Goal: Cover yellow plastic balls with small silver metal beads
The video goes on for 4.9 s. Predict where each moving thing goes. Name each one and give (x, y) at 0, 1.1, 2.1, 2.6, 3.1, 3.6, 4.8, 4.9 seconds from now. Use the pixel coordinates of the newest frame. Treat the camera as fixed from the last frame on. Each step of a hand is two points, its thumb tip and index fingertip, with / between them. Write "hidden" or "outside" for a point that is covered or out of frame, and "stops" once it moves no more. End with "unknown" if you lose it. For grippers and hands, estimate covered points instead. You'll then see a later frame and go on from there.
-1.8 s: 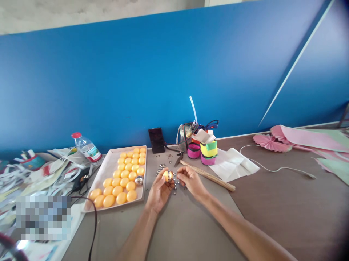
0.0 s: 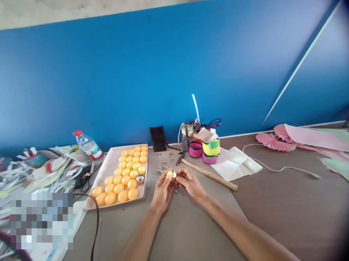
right hand: (176, 177)/(177, 175) (177, 177)/(179, 177) (175, 179)/(179, 180) (183, 177)/(181, 173) (179, 181)/(178, 186) (178, 175)/(179, 177) (177, 179)/(178, 180) (177, 179)/(179, 180)

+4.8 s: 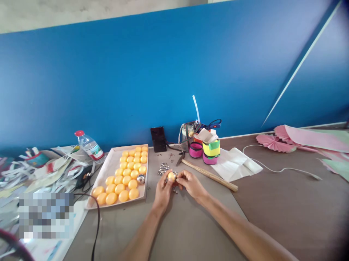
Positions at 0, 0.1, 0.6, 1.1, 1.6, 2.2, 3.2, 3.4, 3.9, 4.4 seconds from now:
yellow plastic ball partly covered with silver beads: (172, 177) (172, 178) (171, 178) (171, 175) (168, 174) (165, 173) (167, 175) (167, 175) (165, 172) (164, 174)
hammer with wooden handle: (207, 173) (207, 173) (207, 173) (207, 173) (207, 173) (207, 173) (207, 173) (207, 173) (203, 173) (190, 175)
left hand: (172, 178)/(172, 171) (173, 179)/(172, 172) (173, 180)/(171, 173) (167, 174)/(170, 168) (168, 174)/(169, 170) (163, 173)/(165, 167) (162, 172)/(167, 167) (166, 173)/(167, 166) (162, 172)/(163, 165) (160, 172)/(161, 165)
right hand: (177, 179)/(179, 180) (177, 179)/(179, 181) (176, 179)/(179, 182) (186, 168)/(185, 171) (192, 170)/(190, 164) (185, 174)/(182, 169) (180, 179)/(177, 176) (188, 171)/(184, 165) (195, 167)/(191, 163) (187, 176)/(180, 171)

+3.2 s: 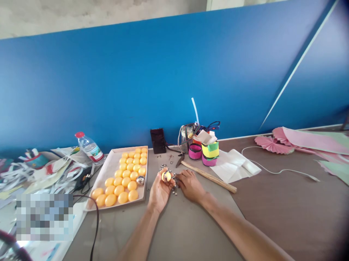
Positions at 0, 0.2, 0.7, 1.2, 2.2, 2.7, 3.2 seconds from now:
hammer with wooden handle: (206, 174) (206, 174) (202, 174) (189, 176) (204, 175) stops
right hand: (180, 180)/(176, 177) (187, 172)/(183, 167) (194, 168)/(190, 164) (186, 177)/(180, 172) (186, 175)/(184, 171) (179, 181)/(177, 185) (180, 177)/(176, 181)

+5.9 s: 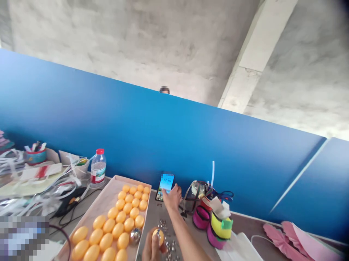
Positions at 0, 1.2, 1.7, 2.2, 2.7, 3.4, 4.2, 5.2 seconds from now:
yellow plastic ball partly covered with silver beads: (158, 237) (161, 238) (161, 239) (162, 239) (162, 240) (163, 240) (157, 234) (149, 226)
pile of small silver metal beads: (170, 245) (170, 245) (170, 245) (170, 245) (170, 245) (170, 245) (168, 244) (160, 244)
left hand: (156, 233)/(161, 231) (159, 234)/(163, 231) (160, 235)/(164, 233) (160, 235)/(165, 233) (160, 235)/(165, 233) (161, 236)/(165, 233) (156, 231)/(159, 230) (146, 225)/(150, 224)
right hand: (166, 189)/(176, 184) (173, 205)/(172, 191) (169, 204)/(165, 190) (169, 207)/(164, 195) (168, 207)/(162, 198) (174, 223)/(169, 211) outside/(177, 238) (159, 233)/(164, 221)

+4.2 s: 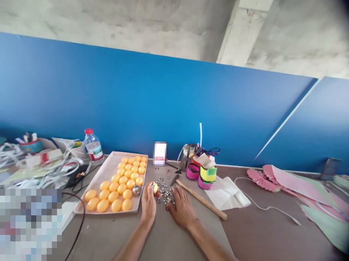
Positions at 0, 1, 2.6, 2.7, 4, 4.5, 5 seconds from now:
yellow plastic ball partly covered with silver beads: (154, 188) (147, 184) (150, 185) (150, 185) (150, 186) (151, 186) (155, 188)
pile of small silver metal beads: (166, 194) (159, 195) (171, 221) (172, 222) (167, 200) (163, 202) (173, 205)
left hand: (151, 185)/(156, 185) (143, 183)/(148, 183) (148, 185)/(151, 180) (148, 185)/(151, 180) (148, 185)/(152, 183) (149, 185)/(152, 181) (153, 186)/(156, 184)
right hand: (170, 204)/(173, 189) (157, 188)/(161, 180) (157, 201)/(157, 198) (158, 201)/(157, 197) (164, 225)/(164, 198) (160, 206)/(164, 187) (180, 204)/(178, 201)

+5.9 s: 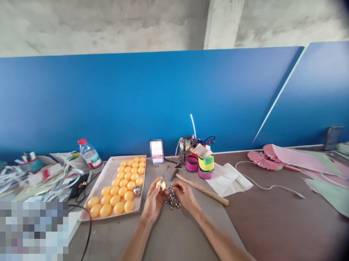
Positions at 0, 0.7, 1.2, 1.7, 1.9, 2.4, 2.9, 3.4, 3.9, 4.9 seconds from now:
left hand: (159, 185)/(161, 178) (160, 186)/(161, 178) (163, 187)/(163, 179) (165, 189)/(165, 180) (165, 189)/(165, 181) (165, 189)/(165, 181) (165, 190)/(165, 181) (166, 190)/(165, 182) (166, 190)/(166, 182) (164, 188)/(164, 180)

